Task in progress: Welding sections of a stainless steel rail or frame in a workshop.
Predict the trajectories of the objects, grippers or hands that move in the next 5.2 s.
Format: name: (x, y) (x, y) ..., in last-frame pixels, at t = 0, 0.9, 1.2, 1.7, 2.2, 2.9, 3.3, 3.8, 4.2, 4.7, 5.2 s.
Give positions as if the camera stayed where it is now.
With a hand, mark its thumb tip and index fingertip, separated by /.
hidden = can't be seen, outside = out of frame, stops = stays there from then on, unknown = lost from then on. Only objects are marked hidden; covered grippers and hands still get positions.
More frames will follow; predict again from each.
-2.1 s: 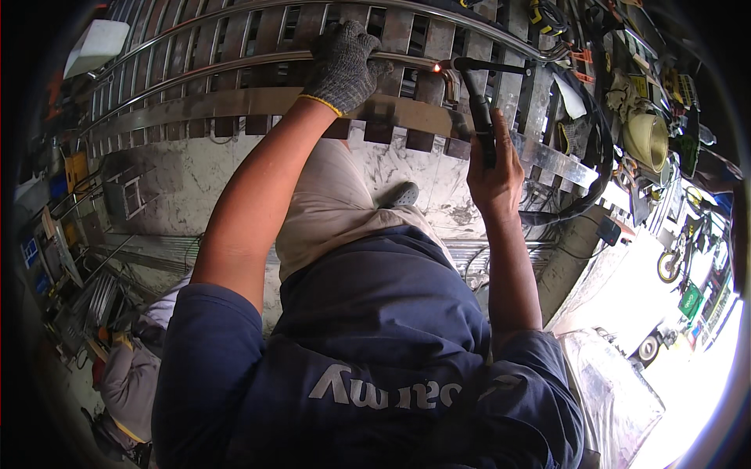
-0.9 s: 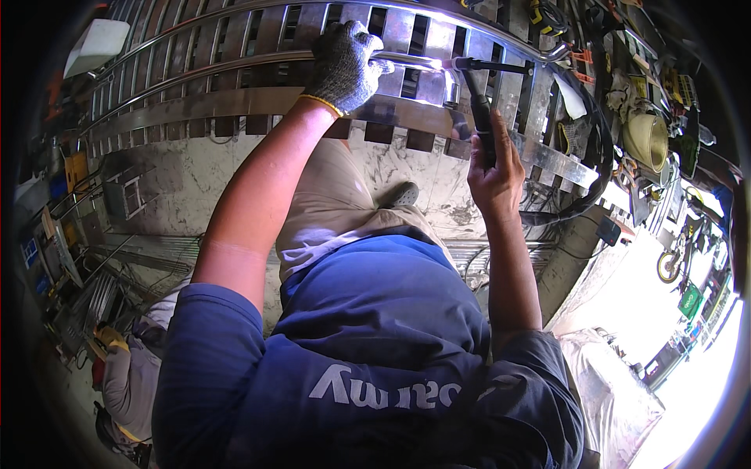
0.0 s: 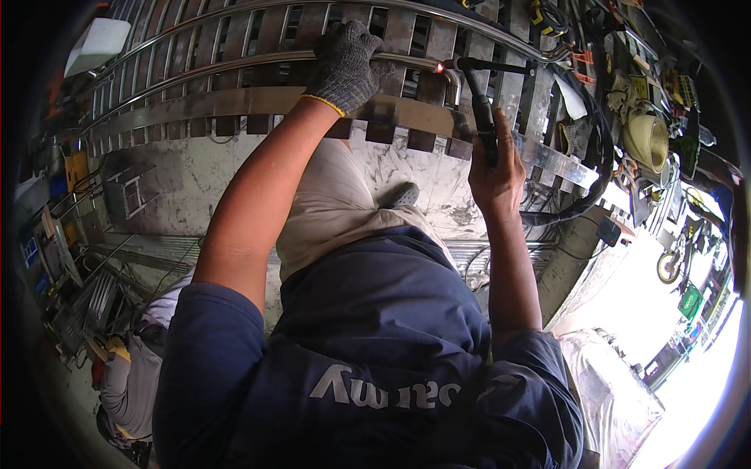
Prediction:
black TIG welding torch: (480, 104) (481, 104) (487, 103) (483, 101) (512, 102) (540, 108) (518, 111) (520, 117) (519, 145) (515, 121) (518, 127)
stainless steel tube with elbow end: (264, 59) (264, 59) (265, 58) (263, 58) (262, 59) (264, 72) (311, 87) (361, 101) (386, 96) (368, 134) (383, 136)
left hand: (384, 63)/(378, 45) (384, 61)/(380, 47) (388, 66)/(379, 46) (393, 68)/(371, 44) (391, 66)/(372, 45) (416, 94)/(408, 59) (445, 126)/(482, 105) (449, 154)/(491, 135) (515, 147)/(508, 131) (495, 186)/(532, 151) (501, 194)/(536, 163)
right hand: (480, 139)/(501, 108) (480, 139)/(500, 108) (483, 140)/(515, 109) (482, 140)/(509, 108) (500, 135)/(539, 112) (529, 138)/(557, 120) (512, 145)/(528, 137) (516, 164)/(532, 154) (509, 169)/(532, 156) (504, 170)/(521, 155) (508, 175)/(528, 159)

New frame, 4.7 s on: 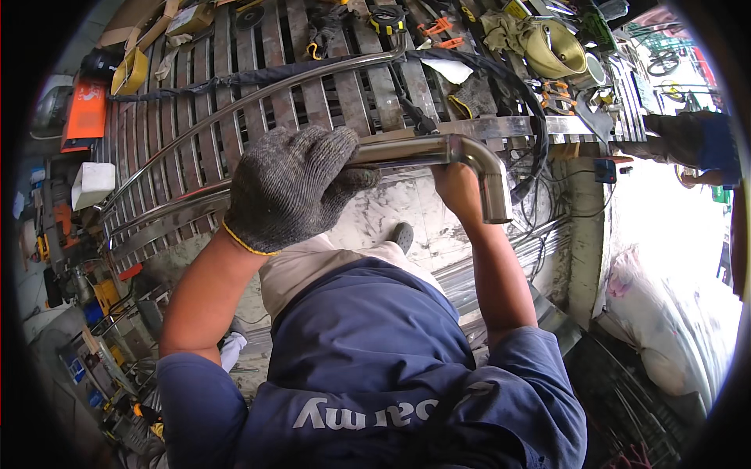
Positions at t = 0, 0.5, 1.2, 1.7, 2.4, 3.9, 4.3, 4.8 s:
black TIG welding torch: (420, 120) (424, 123) (434, 135) (425, 116) (413, 112) (392, 127) (409, 124) (456, 136)
stainless steel tube with elbow end: (225, 190) (232, 186) (186, 189) (192, 180) (204, 170) (208, 178) (209, 182) (201, 186)
left hand: (352, 179)/(348, 136) (363, 182)/(357, 141) (341, 144)/(339, 129) (295, 136)/(291, 115) (291, 136)/(281, 123) (292, 151)/(281, 141) (294, 156)/(282, 145) (284, 148)/(269, 134)
right hand: (435, 167)/(444, 145) (440, 170)/(449, 144) (443, 143)/(449, 106) (429, 139)/(445, 102) (427, 144)/(440, 100) (400, 163)/(416, 125) (421, 160)/(436, 119) (475, 173)/(490, 123)

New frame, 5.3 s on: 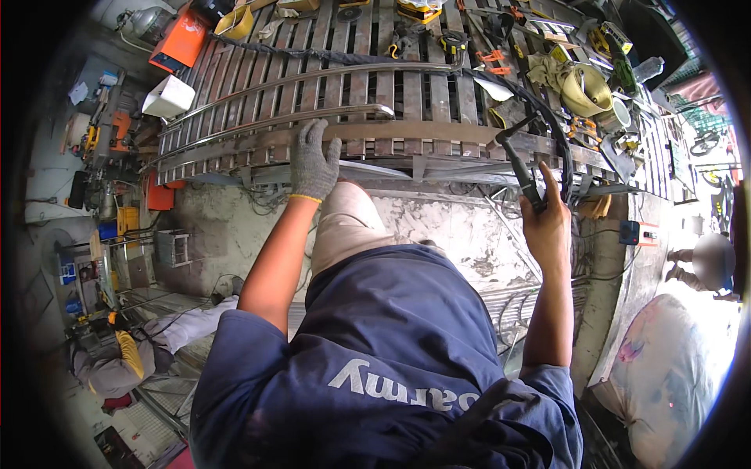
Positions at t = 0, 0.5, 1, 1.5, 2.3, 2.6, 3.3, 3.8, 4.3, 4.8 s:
black TIG welding torch: (520, 170) (494, 165) (457, 169) (421, 169) (417, 126) stops
left hand: (336, 138)/(323, 121) (390, 190)/(390, 183) (370, 193)/(377, 194) (381, 206)/(398, 211) (382, 185)/(422, 147) (391, 175)/(423, 130) (395, 178)/(422, 131) (399, 175)/(421, 130) (398, 176)/(421, 133) (402, 179)/(421, 127)
right hand: (527, 202)/(545, 162) (504, 196)/(522, 159) (451, 206)/(478, 168) (420, 206)/(445, 156) (407, 136)/(430, 106) (416, 128)/(438, 103) (410, 130)/(431, 101) (411, 136)/(435, 111) stops

